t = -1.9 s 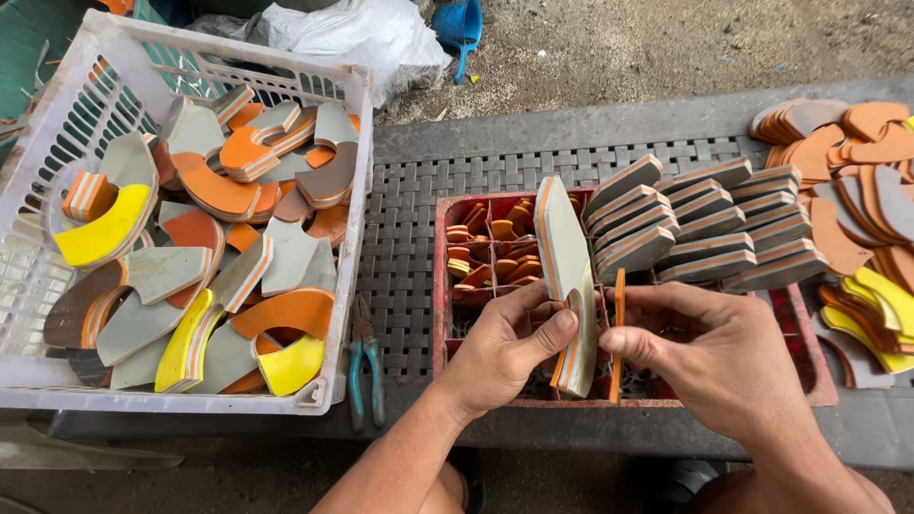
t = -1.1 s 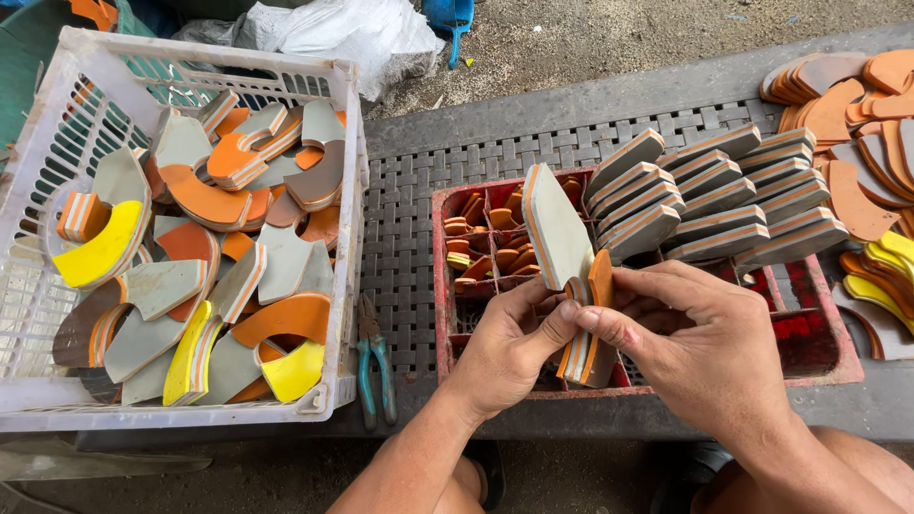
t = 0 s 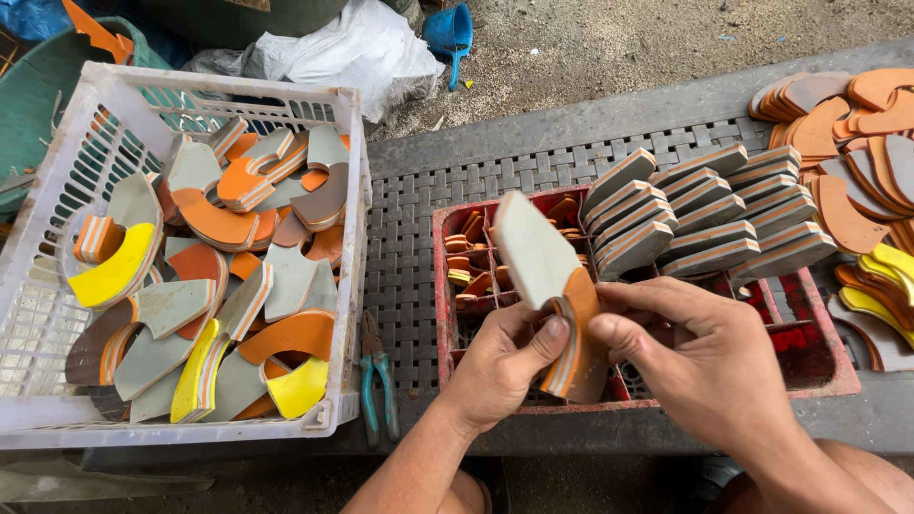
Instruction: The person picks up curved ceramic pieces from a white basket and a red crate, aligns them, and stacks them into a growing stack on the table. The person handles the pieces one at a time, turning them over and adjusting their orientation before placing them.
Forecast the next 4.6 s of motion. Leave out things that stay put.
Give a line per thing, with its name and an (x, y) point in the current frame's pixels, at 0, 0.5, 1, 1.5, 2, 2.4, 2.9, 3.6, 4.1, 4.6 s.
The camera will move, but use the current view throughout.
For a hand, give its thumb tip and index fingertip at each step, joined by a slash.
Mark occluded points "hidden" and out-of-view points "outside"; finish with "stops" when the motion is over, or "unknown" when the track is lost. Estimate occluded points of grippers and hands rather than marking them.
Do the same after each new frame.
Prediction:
gray layered knife-shaped piece: (550, 283) (531, 276) (534, 276) (534, 276) (548, 283) (566, 286) (563, 295) (560, 287) (532, 272) (521, 272)
brown-orange curved flat piece: (581, 336) (558, 332) (568, 332) (567, 330) (575, 336) (586, 335) (591, 333) (590, 332) (570, 303) (558, 304)
left hand: (564, 318)/(591, 310) (537, 304)/(587, 289) (551, 315)/(596, 284) (551, 310)/(597, 284) (552, 327)/(591, 301) (573, 344)/(605, 316) (579, 373)/(606, 322) (575, 353)/(604, 323) (554, 321)/(572, 290) (545, 314)/(556, 281)
right hand: (599, 329)/(599, 292) (609, 334)/(595, 303) (601, 334)/(587, 303) (598, 333)/(585, 303) (589, 339)/(594, 300) (584, 332)/(596, 307) (588, 344)/(596, 299) (583, 341)/(599, 294) (585, 394)/(572, 324) (574, 402)/(555, 329)

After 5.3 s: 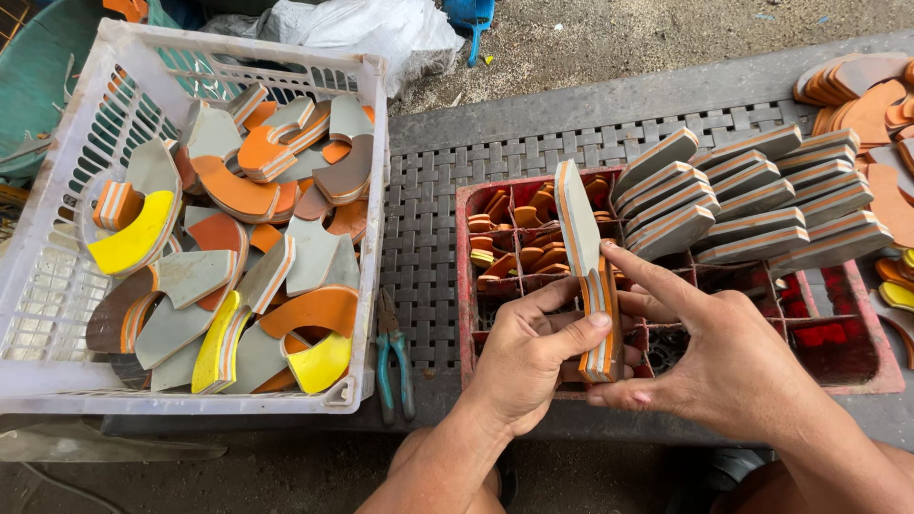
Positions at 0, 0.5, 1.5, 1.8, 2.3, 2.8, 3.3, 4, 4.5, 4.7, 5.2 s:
gray layered knife-shaped piece: (587, 268) (582, 276) (580, 245) (631, 247) (644, 241) (681, 267) (671, 256) (635, 247) (622, 257) (619, 266) (620, 289)
brown-orange curved flat piece: (611, 317) (607, 324) (611, 289) (625, 315) (627, 305) (649, 325) (641, 321) (591, 297) (596, 306) (598, 315) (603, 340)
left hand: (599, 316)/(616, 289) (595, 324)/(610, 291) (602, 323)/(591, 288) (608, 330)/(622, 311) (657, 378)/(627, 282) (635, 370)/(618, 350) (646, 363)/(619, 339) (553, 218)/(567, 258) (593, 261)/(617, 283) (590, 270)/(614, 296) (570, 280)/(599, 327)
right hand: (592, 404)/(606, 240) (589, 411)/(603, 245) (639, 296)/(635, 266) (678, 283)/(681, 278) (676, 286)/(698, 279) (694, 301)/(654, 257) (681, 290)/(654, 259) (621, 286)/(616, 261) (626, 279)/(648, 261) (626, 277)/(648, 261) (653, 296)/(640, 287)

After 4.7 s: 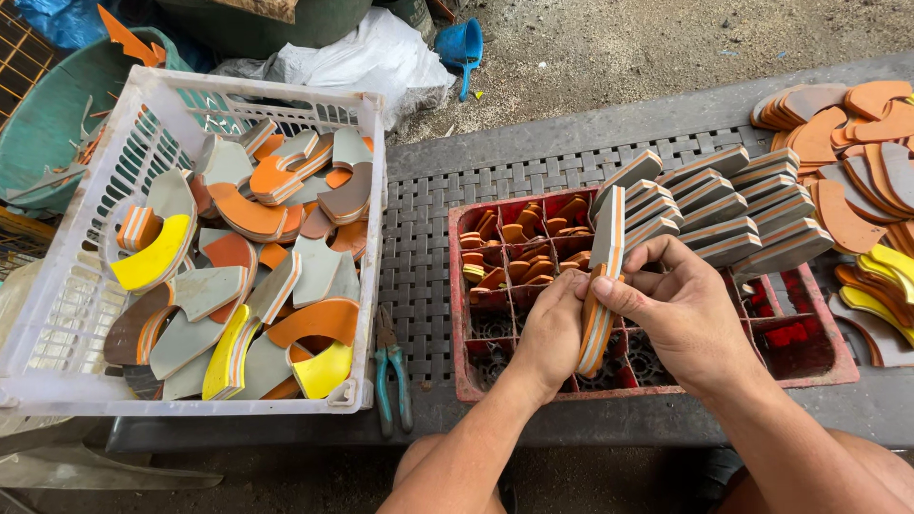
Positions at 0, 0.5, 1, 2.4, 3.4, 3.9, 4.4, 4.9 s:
gray layered knife-shaped piece: (604, 274) (606, 294) (556, 347) (199, 207) stops
brown-orange curved flat piece: (587, 321) (593, 343) (548, 378) (213, 224) stops
gray layered knife-shaped piece: (784, 251) (784, 251) (784, 251) (778, 259) (881, 284) (500, 246) (454, 256) (557, 233)
orange curved flat piece: hidden hidden (584, 315) (584, 315) (584, 315) (584, 315) (574, 297) (640, 297)
left hand: (576, 278)/(599, 301) (557, 286)/(586, 329) (557, 428)/(528, 407) (553, 311)/(552, 296) (537, 316)/(538, 303) (461, 264)/(514, 303) (421, 278)/(454, 275) (525, 267)/(559, 251)
right hand: (607, 280)/(627, 266) (632, 296)/(620, 289) (703, 298)/(707, 290) (797, 254)/(831, 270) (900, 301)/(883, 296) (602, 284)/(603, 274) (586, 299)/(602, 293) (673, 252)/(684, 259)

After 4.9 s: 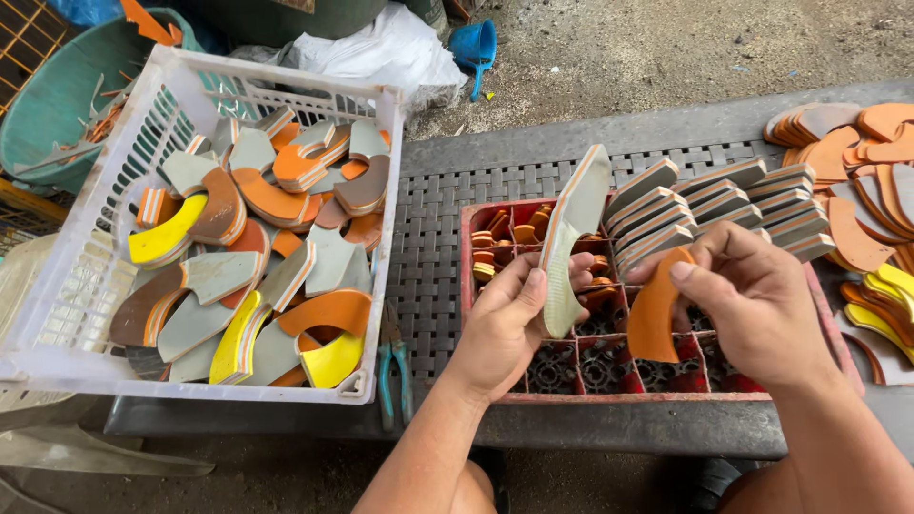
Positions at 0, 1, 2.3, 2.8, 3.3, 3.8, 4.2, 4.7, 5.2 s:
gray layered knife-shaped piece: (570, 240) (692, 232) (678, 259) (599, 256) (583, 256) (588, 250) (623, 264) (628, 287) (650, 287)
orange curved flat piece: (656, 307) (666, 296) (693, 316) (630, 305) (621, 295) (605, 294) (626, 308) (658, 328) (692, 351)
left hand: (538, 271)/(571, 258) (665, 354)/(641, 284) (640, 325)/(621, 276) (610, 301)/(597, 276) (605, 296)/(588, 268) (601, 296)/(584, 271) (609, 313)/(594, 284) (635, 354)/(620, 311) (634, 371)/(639, 311)
right hand: (684, 265)/(693, 273) (683, 291)/(656, 265) (698, 286)/(679, 249) (641, 367)/(631, 247) (617, 371)/(623, 254) (608, 366)/(620, 255) (615, 299)/(609, 271) (634, 323)/(635, 300) (660, 326)/(643, 294)

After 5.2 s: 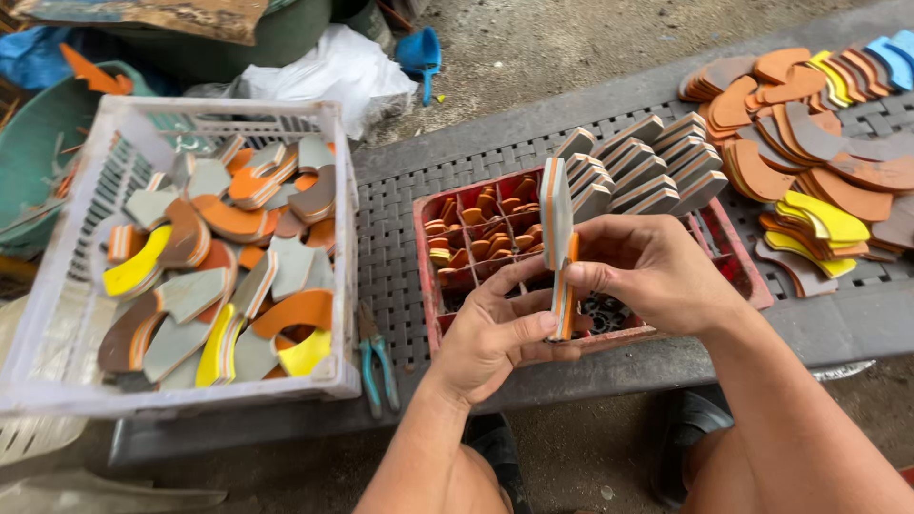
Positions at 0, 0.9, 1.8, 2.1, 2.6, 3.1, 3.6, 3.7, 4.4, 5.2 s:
gray layered knife-shaped piece: (558, 243) (516, 257) (578, 284) (581, 282) (573, 276) (541, 249) (549, 243) (601, 250) (838, 190) (671, 219)
orange curved flat piece: (571, 283) (530, 284) (579, 334) (582, 334) (581, 323) (570, 288) (575, 306) hidden hidden (667, 249)
left hand: (551, 315)/(554, 265) (522, 299)/(509, 277) (565, 286)/(590, 314) (565, 286)/(591, 328) (549, 271)/(605, 302) (542, 272)/(591, 273) (553, 279)/(566, 279) (581, 293)/(583, 271) (441, 192)/(434, 188) (551, 263)/(542, 256)
right hand: (571, 274)/(561, 251) (535, 268)/(525, 256) (617, 210)/(553, 250) (635, 186)/(556, 243) (606, 215)/(558, 252) (574, 214)/(564, 212) (558, 270)/(546, 261) (587, 274)/(574, 260) (783, 201)/(798, 183) (658, 222)/(667, 192)

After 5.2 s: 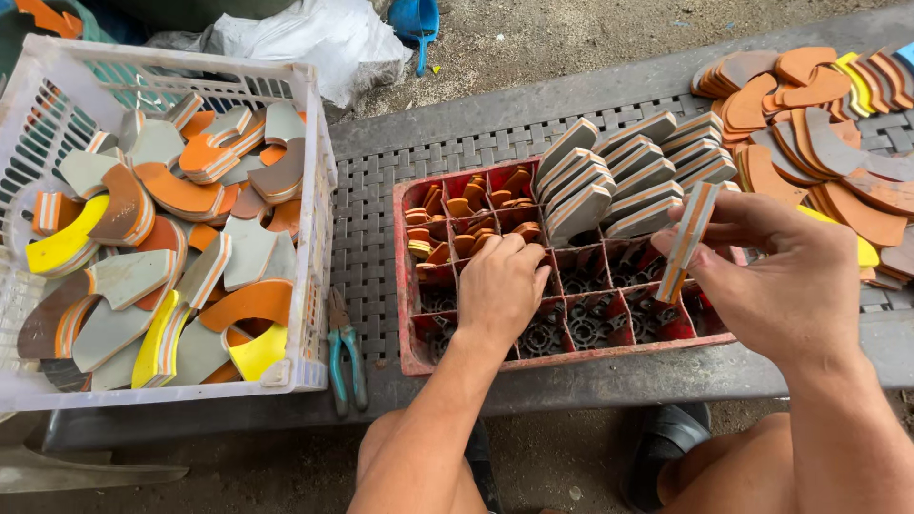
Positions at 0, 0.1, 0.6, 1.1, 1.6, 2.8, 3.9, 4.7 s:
gray layered knife-shaped piece: (687, 240) (670, 244) (665, 253) (644, 253) (610, 242) (593, 227) (586, 232) (579, 235)
orange curved flat piece: (678, 274) (664, 279) (660, 289) (625, 305) (590, 320) (587, 301) stops
orange curved flat piece: hidden hidden hidden (541, 285) (558, 282) (563, 277) (561, 281) (563, 286)
left hand: (545, 271)/(535, 262) (546, 274)/(542, 262) (511, 270)/(515, 253) (536, 272)/(526, 260) (549, 272)/(541, 250) (567, 298)/(563, 261) (566, 295)/(571, 264) (563, 293)/(582, 277)
right hand: (671, 242)/(685, 208) (655, 243)/(668, 206) (653, 251)/(662, 218) (619, 280)/(603, 261) (567, 275)/(566, 263) (565, 260)/(564, 246) (569, 263)/(561, 250) (567, 262)/(560, 254)

